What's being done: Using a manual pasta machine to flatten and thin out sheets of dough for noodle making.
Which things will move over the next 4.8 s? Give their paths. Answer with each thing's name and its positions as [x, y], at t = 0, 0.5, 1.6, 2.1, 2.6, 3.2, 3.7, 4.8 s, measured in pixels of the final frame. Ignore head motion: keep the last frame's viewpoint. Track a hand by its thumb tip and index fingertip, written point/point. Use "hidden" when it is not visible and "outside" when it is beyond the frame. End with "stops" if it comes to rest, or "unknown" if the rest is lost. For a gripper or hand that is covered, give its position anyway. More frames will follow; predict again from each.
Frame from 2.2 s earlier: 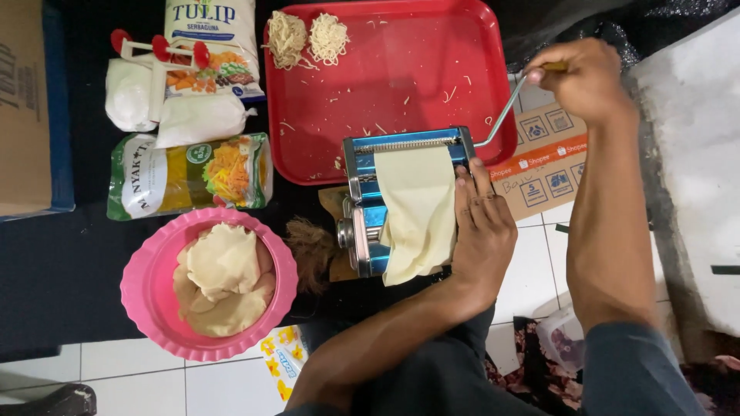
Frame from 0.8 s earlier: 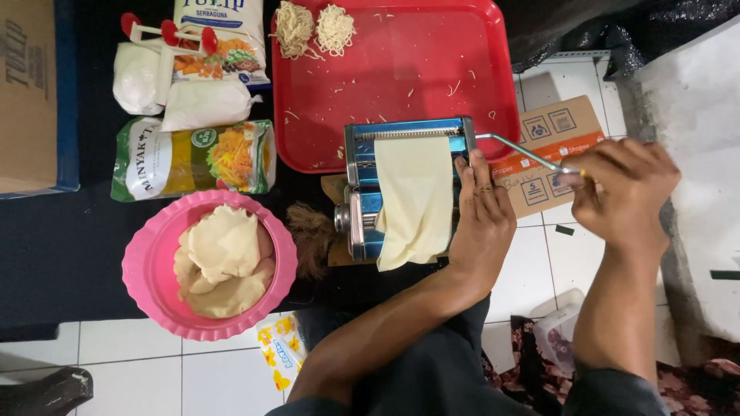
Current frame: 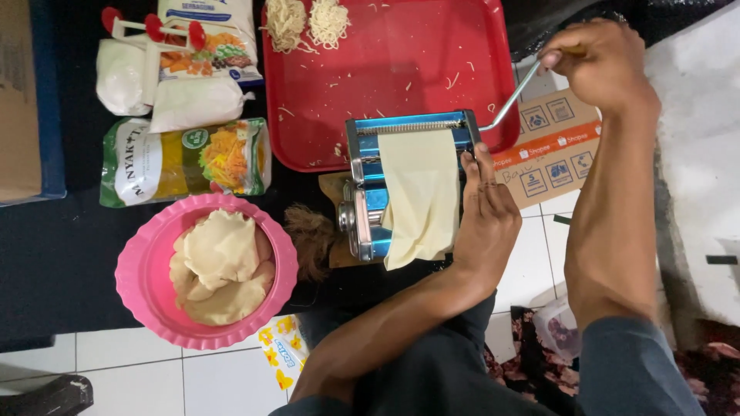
pale dough sheet: [421, 196] [421, 196] [423, 191] [436, 204] [430, 236] [429, 241] [454, 218] [440, 214]
pasta machine crank with yellow grip: [540, 62] [550, 63] [561, 70] stops
left hand: [488, 187]/[477, 181] [503, 193]/[491, 198] [401, 217]/[392, 226] [429, 256]/[413, 216] [437, 340]/[395, 269] [454, 363]/[450, 365] [471, 336]/[466, 319] [459, 340]/[460, 302]
right hand: [546, 58]/[541, 58] [553, 51]/[536, 44] [478, 194]/[469, 200] [481, 210]/[474, 169] [456, 282]/[470, 260] [455, 293]/[446, 253] [469, 153]/[440, 138] [458, 193]/[445, 169]

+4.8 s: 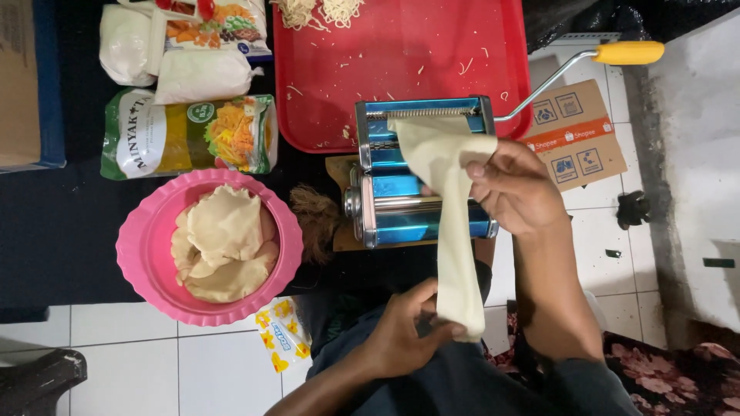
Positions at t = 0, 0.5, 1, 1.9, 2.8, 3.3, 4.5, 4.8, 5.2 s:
pale dough sheet: [451, 196] [443, 200] [436, 206] [444, 188] [434, 176] [434, 176] [443, 164] [443, 167] [435, 175]
pasta machine crank with yellow grip: [582, 54] [582, 54] [582, 54] [582, 54] [590, 47] [575, 37] [538, 54] [522, 76] [512, 117]
left hand: [465, 325]/[466, 288] [454, 317]/[448, 292] [443, 316]/[427, 312] [443, 271]/[433, 256] [396, 158]/[374, 164] [406, 176]/[385, 170] [451, 192]/[464, 148] [458, 180]/[475, 142] [444, 179]/[456, 131]
right hand: [472, 175]/[460, 149] [465, 216]/[461, 202] [456, 252]/[466, 226] [474, 251]/[478, 227] [613, 66]/[634, 15] [587, 22]/[566, 22] [533, 48]/[530, 46] [514, 66]/[523, 91] [505, 110]/[509, 134]

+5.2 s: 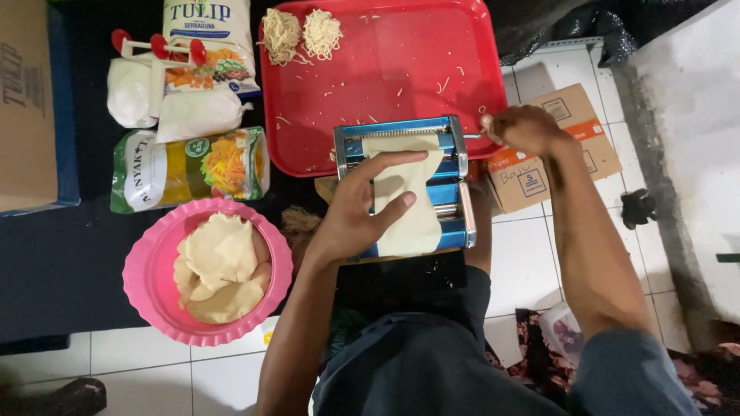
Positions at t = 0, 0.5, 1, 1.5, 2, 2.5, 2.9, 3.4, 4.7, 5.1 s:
pale dough sheet: [405, 193] [408, 192] [409, 186] [404, 183] [402, 184] [404, 187] [409, 193] [414, 223] [398, 182] [399, 181]
pasta machine crank with yellow grip: [488, 132] [501, 177] [504, 171] [505, 172] [505, 172] [505, 172] [505, 173] [508, 181] stops
left hand: [413, 196]/[420, 152] [418, 195]/[424, 143] [431, 193]/[435, 138] [428, 200]/[434, 150] [409, 188]/[414, 152] [409, 188]/[411, 146] [425, 248]/[412, 196] [430, 314]/[449, 283] [418, 266]/[445, 266] [490, 229]/[494, 201]
right hand: [484, 125]/[492, 148] [495, 187]/[511, 191] [497, 177]/[505, 144] [450, 150]/[447, 141] [447, 142]/[436, 137] [461, 152]/[440, 145] [508, 171]/[514, 160] [518, 182]/[519, 174] [512, 179]/[512, 175] [507, 189]/[507, 184]

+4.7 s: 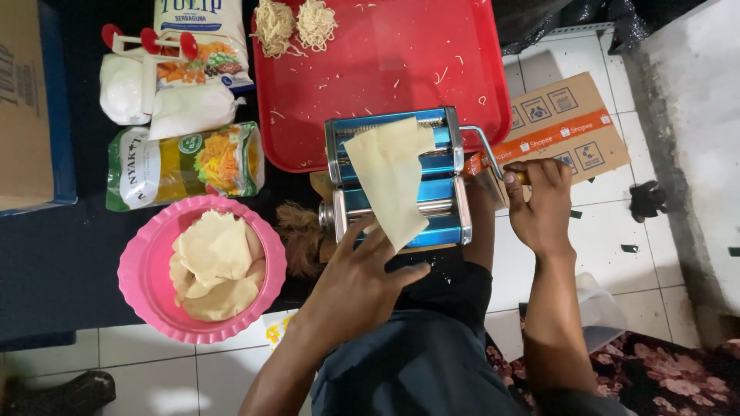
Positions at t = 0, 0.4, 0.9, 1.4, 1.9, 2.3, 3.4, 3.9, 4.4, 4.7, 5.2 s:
pasta machine crank with yellow grip: [501, 176] [501, 178] [520, 184] [549, 111] [522, 57] [536, 54] [536, 54] [519, 56] [489, 84] [487, 133] [533, 170]
left hand: [407, 267]/[435, 267] [481, 229]/[485, 200] [484, 172]/[473, 138] [487, 176]/[477, 139] [487, 179]/[476, 150] [474, 230]/[487, 202] [414, 207]/[399, 186] [489, 168]/[474, 132] [484, 162]/[470, 139] [474, 168]/[468, 143] [491, 157]/[470, 135]
right hand: [509, 174]/[509, 169] [504, 184]/[504, 179] [519, 185]/[522, 183] [569, 96]/[561, 101] [536, 45]/[519, 47] [456, 134]/[458, 138] [486, 180]/[484, 171] [525, 36]/[519, 51] [498, 79]/[491, 95] [483, 134]/[492, 146] [550, 164]/[543, 173]

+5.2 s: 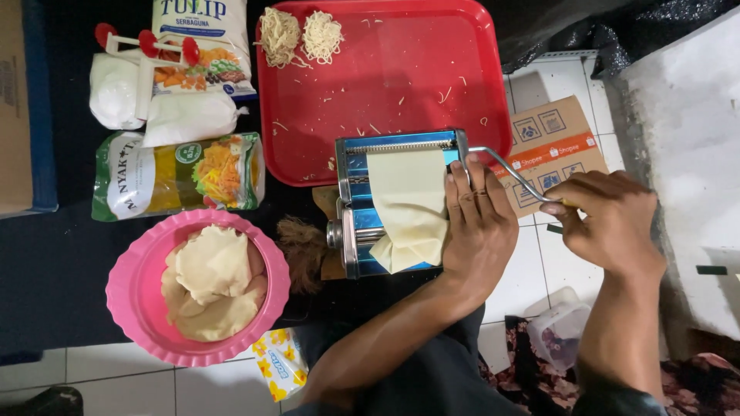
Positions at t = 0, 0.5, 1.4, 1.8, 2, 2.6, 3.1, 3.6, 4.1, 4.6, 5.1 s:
pasta machine crank with yellow grip: [539, 198] [552, 113] [528, 84] [529, 98] [531, 100] [512, 101] [547, 92] [535, 77] [530, 78] [542, 91] [548, 152]
left hand: [503, 186]/[484, 164] [500, 181]/[484, 163] [499, 189]/[486, 172] [491, 195]/[485, 175] [498, 189]/[486, 175] [486, 197]/[485, 172] [495, 192]/[488, 174] stops
right hand: [555, 193]/[548, 201] [567, 96]/[558, 106] [531, 78]/[529, 90] [538, 111]/[523, 77] [488, 123]/[525, 99] [487, 70]/[520, 91] [530, 77]/[567, 99] [533, 51]/[554, 75] [526, 67]/[541, 83] [529, 73]/[547, 92] [569, 150]/[567, 148]

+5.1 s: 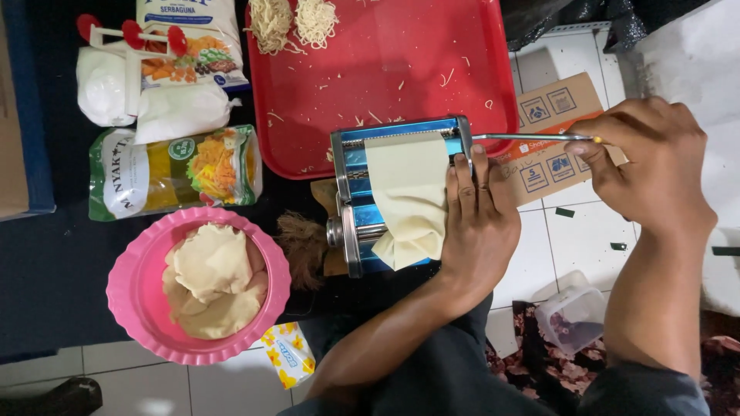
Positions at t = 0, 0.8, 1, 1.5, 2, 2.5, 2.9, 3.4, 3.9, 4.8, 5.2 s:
pale dough sheet: [409, 200] [409, 200] [409, 200] [409, 200] [409, 200] [409, 200] [409, 200] [409, 200] [416, 210] [417, 223] [417, 234]
pasta machine crank with yellow grip: [557, 138] [534, 67] [514, 72] [490, 113] [533, 198] [529, 61] [515, 66] [531, 67] stops
left hand: [502, 185]/[492, 164] [500, 182]/[489, 155] [496, 185]/[491, 157] [490, 186]/[490, 162] [502, 177]/[492, 160] [503, 183]/[493, 159] [504, 187]/[491, 163] [396, 247]/[392, 232] [395, 262]/[391, 258] [418, 318]/[411, 292] [431, 347]/[421, 333]
right hand: [580, 135]/[578, 132] [542, 54]/[529, 59] [522, 60]/[507, 61] [495, 108]/[492, 130] [549, 198]/[536, 199] [539, 60]/[529, 55] [520, 59]/[533, 81] [515, 181]/[511, 168] [457, 229]/[461, 231] [431, 306]/[448, 276] [433, 321]/[424, 304]

